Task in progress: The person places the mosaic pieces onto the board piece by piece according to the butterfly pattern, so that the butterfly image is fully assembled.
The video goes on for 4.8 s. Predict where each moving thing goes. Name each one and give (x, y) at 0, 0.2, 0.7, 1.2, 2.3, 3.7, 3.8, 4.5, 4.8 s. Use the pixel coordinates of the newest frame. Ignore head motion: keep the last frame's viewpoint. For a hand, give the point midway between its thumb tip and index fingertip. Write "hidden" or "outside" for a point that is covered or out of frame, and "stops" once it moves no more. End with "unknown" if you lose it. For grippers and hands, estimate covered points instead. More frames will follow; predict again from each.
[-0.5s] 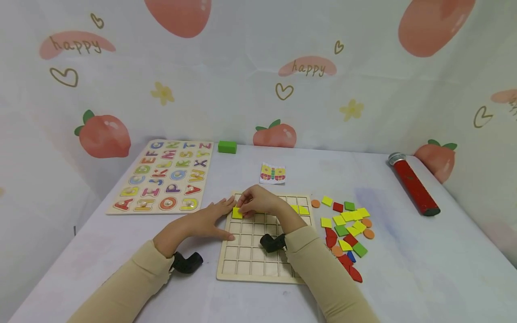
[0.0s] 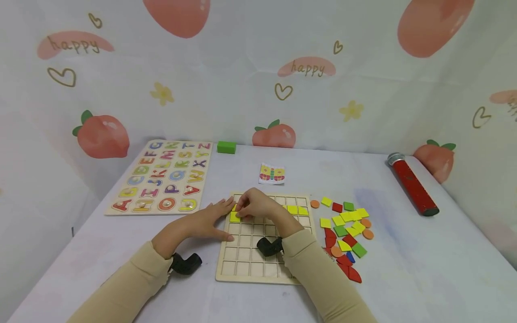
orange round mosaic tile: (314, 204) (314, 204) (314, 204) hidden (314, 203) (255, 206) (250, 210) (247, 218) (246, 217)
right hand: (234, 216) (234, 216) (252, 206) (295, 198) (312, 203) (253, 206) (249, 209) (244, 217) (244, 218)

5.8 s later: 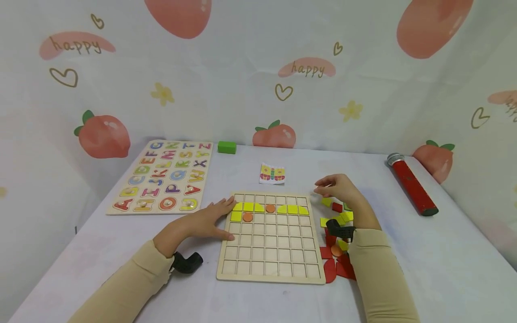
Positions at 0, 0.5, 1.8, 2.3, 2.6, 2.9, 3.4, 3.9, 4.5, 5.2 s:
yellow square mosaic tile: (326, 202) (326, 201) (304, 197) (273, 203) (261, 211) (261, 216) stops
right hand: (314, 188) (326, 197) (304, 197) (273, 202) (262, 209) (260, 214) (258, 218) (263, 209) (319, 198) (346, 204)

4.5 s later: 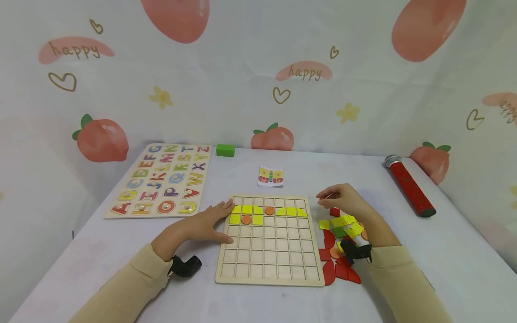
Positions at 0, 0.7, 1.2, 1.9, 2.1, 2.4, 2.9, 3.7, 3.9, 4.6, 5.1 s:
green square mosaic tile: (346, 207) (346, 208) (347, 207) (321, 203) (308, 204) (290, 206) (271, 218) stops
right hand: (317, 200) (345, 206) (346, 207) (321, 201) (307, 202) (289, 204) (268, 215) (268, 219) (267, 219) (303, 208) (320, 219)

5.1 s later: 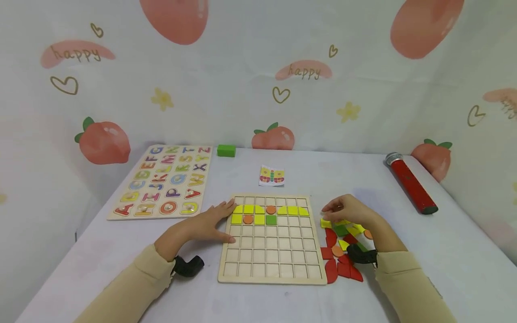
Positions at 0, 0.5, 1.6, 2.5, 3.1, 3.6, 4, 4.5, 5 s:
yellow square mosaic tile: (326, 223) (325, 222) (289, 215) (282, 220) stops
right hand: (321, 218) (324, 225) (289, 214) (281, 220) (292, 218) (331, 224) (359, 233) (368, 234) (368, 235)

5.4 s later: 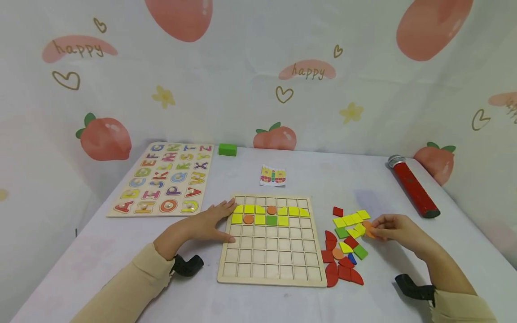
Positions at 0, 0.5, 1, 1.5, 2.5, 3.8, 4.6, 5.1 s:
orange round mosaic tile: (370, 231) (334, 220) (307, 214) (294, 220) stops
right hand: (369, 232) (331, 219) (304, 214) (292, 219) (292, 221) (336, 221) stops

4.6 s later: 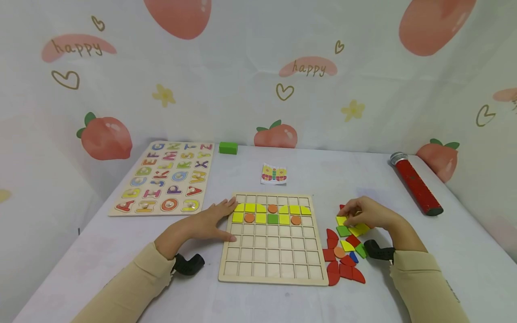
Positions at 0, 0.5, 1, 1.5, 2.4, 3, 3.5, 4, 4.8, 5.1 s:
yellow square mosaic tile: (341, 220) (342, 219) (342, 219) (335, 216) (308, 219) stops
right hand: (339, 221) (339, 222) (340, 222) (333, 214) (307, 218) (305, 220) (326, 221) (351, 235) (352, 237) (350, 231)

